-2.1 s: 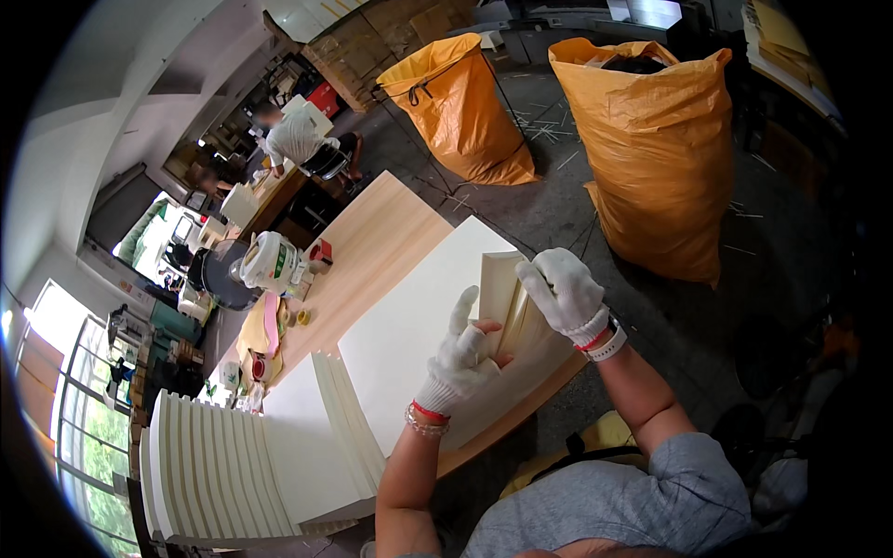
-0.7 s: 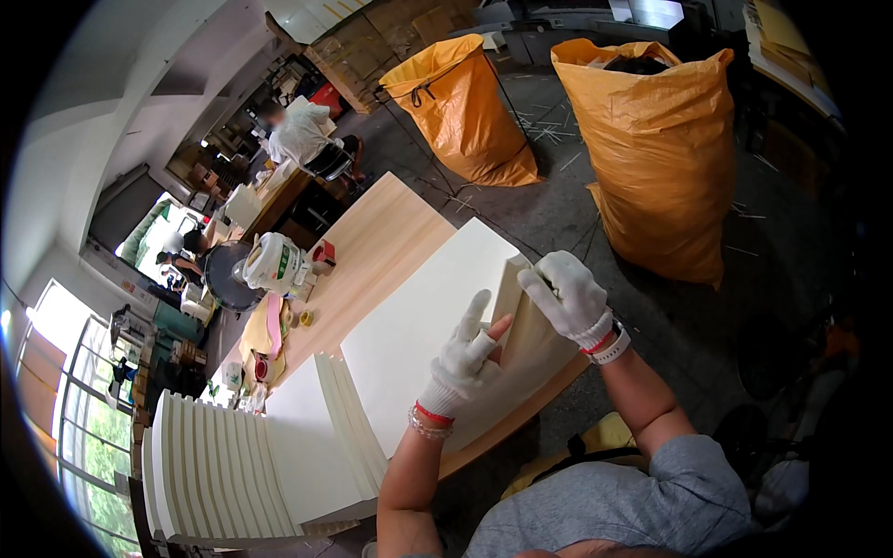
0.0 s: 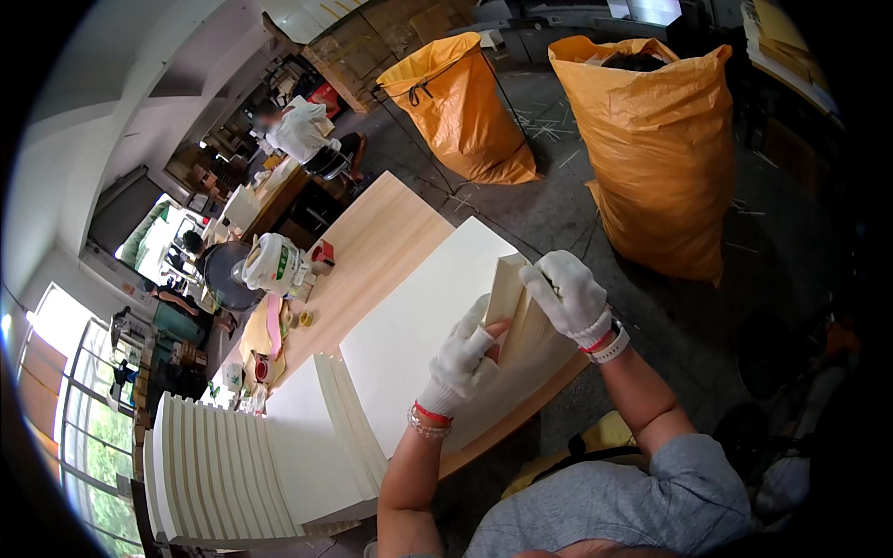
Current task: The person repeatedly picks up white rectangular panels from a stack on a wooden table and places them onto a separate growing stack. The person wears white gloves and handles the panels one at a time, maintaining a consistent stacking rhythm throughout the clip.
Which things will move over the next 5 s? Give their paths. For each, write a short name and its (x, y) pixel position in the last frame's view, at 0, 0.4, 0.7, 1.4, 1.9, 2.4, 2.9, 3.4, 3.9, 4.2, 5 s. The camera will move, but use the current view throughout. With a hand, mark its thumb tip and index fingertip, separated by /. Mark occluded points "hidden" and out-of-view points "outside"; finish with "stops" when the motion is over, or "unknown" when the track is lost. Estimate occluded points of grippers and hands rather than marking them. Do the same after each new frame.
left hand: (494, 356)/(499, 329) (498, 354)/(501, 323) (495, 356)/(503, 329) (492, 358)/(500, 331) (484, 353)/(505, 327) (505, 362)/(502, 330) (496, 358)/(503, 329) (495, 355)/(501, 328) (505, 361)/(500, 331) (488, 348)/(505, 329) (518, 352)/(516, 320)
right hand: (527, 274)/(543, 284) (528, 276)/(544, 283) (527, 274)/(543, 283) (528, 274)/(542, 282) (529, 274)/(544, 282) (531, 273)/(544, 282) (531, 273)/(542, 281) (534, 276)/(542, 281) (532, 276)/(540, 280) (530, 279)/(541, 282) (537, 345)/(529, 329)

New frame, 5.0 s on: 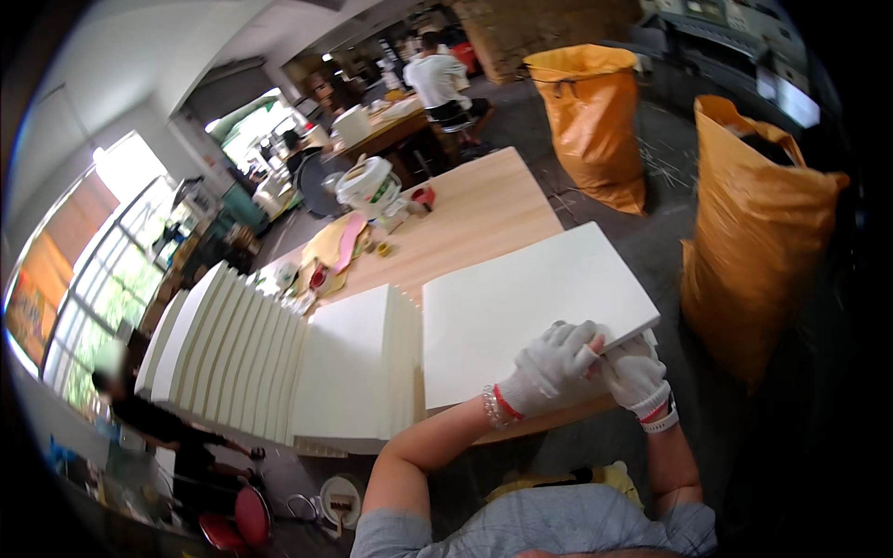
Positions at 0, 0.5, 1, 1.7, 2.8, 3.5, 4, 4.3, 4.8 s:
white paper pad: (537, 310) (390, 251) (316, 304) (267, 278) (345, 371) (343, 372) (338, 366) stops
left hand: (586, 362)/(600, 331) (393, 316)/(353, 286) (291, 340)/(265, 326) (269, 311)/(237, 304) (313, 445)/(306, 434) (308, 445)/(304, 432) (300, 453)/(280, 441) (406, 411)/(394, 391) (564, 354)/(564, 348)
right hand: (602, 362)/(601, 345) (550, 359)/(552, 338) (446, 428)/(436, 406) (409, 414)/(412, 365) (382, 446)/(379, 413) (380, 446)/(377, 420) (434, 447)/(423, 421) (645, 330)/(657, 316) (599, 306)/(623, 312)

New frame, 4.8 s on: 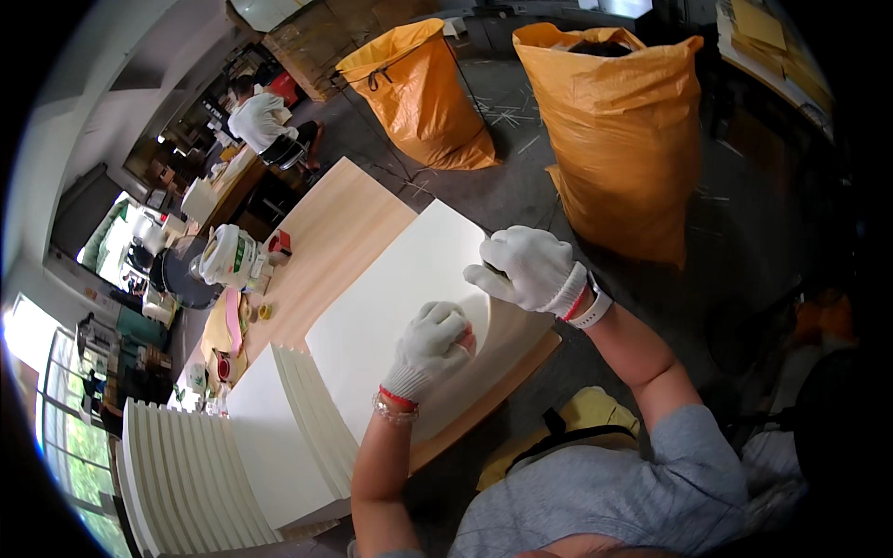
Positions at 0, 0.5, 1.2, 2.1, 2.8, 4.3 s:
left hand: (463, 337)/(459, 331) (470, 353)/(449, 338) (473, 351)/(467, 310) (464, 351)/(473, 318) (473, 341)/(468, 302) (478, 344)/(471, 304)
right hand: (470, 275)/(500, 269) (495, 265)/(486, 252) (492, 262)/(491, 255) (487, 259)/(506, 265) stops

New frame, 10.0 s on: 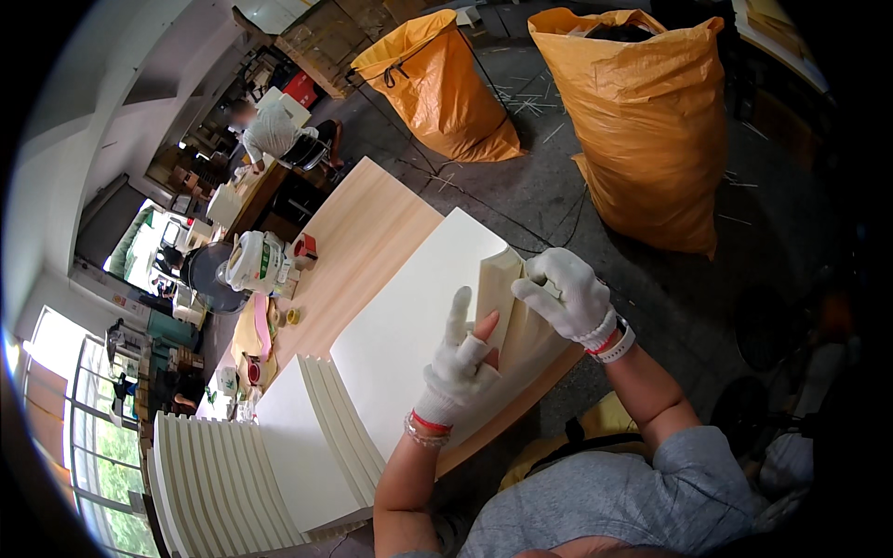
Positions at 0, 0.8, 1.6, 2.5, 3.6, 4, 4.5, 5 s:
white paper pad: (421, 325) (423, 325) (422, 325) (421, 326) (251, 420) (219, 406) (213, 344) (305, 441)
left hand: (491, 356)/(497, 330) (490, 354)/(499, 328) (502, 358)/(499, 329) (503, 358)/(508, 326) (254, 469)/(229, 466) (197, 441)/(180, 437) (246, 430)/(189, 436) (320, 511)/(302, 497)
right hand: (521, 285)/(537, 283) (521, 281)/(535, 281) (524, 279)/(541, 283) (531, 322)/(524, 303) (423, 467)/(401, 455) (427, 469)/(403, 450) (363, 446)/(338, 412) (350, 476)/(342, 448)

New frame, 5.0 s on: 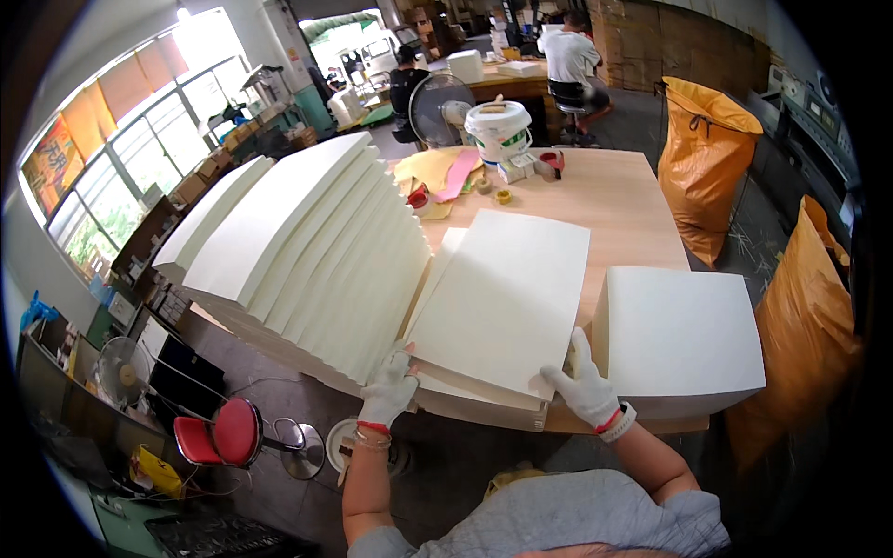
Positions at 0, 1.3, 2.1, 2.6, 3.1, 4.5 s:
white paper pad: (505, 303) (481, 308) (540, 307) stops
white paper pad: (684, 332) (684, 332) (693, 323) stops
left hand: (412, 369)/(409, 343) (383, 392)/(375, 369) (703, 382)/(709, 372) (704, 380)/(708, 371) (702, 386)/(716, 366) (705, 379)/(728, 361)
right hand: (543, 372)/(552, 341) (536, 422)/(543, 396) (754, 360)/(757, 367) (757, 348)/(761, 341) (756, 350)/(760, 345) (762, 345)/(762, 359)

